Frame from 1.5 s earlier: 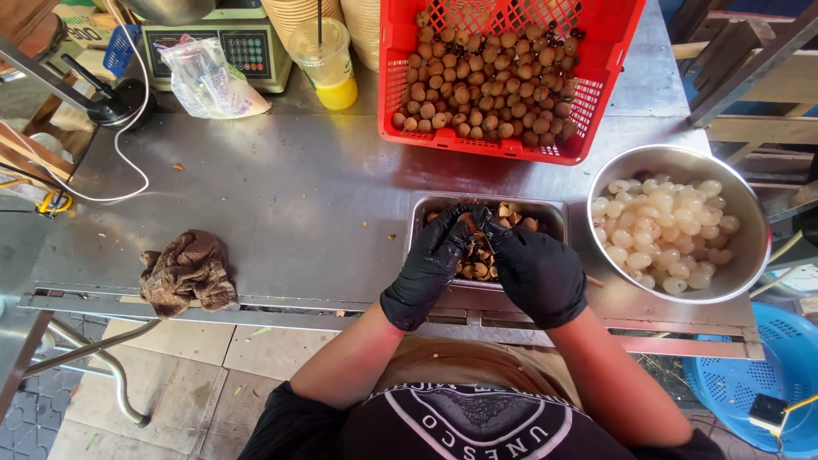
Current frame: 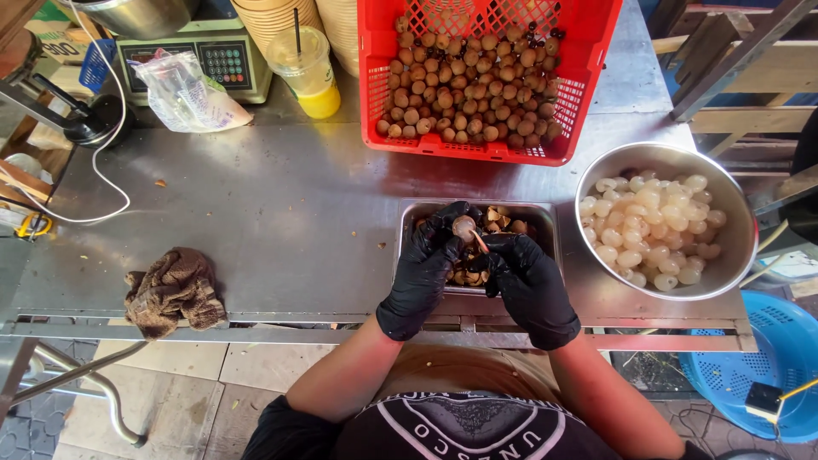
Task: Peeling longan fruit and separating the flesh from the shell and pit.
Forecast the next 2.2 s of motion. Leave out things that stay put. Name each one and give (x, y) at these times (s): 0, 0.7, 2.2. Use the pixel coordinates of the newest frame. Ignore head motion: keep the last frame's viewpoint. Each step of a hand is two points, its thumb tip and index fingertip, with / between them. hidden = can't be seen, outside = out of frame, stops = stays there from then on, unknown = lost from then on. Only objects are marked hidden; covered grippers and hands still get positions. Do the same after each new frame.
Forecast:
longan fruit: (463, 227) (466, 239) (469, 255)
left hand: (463, 239)/(463, 209) (457, 241)/(472, 228) (465, 238)/(465, 263)

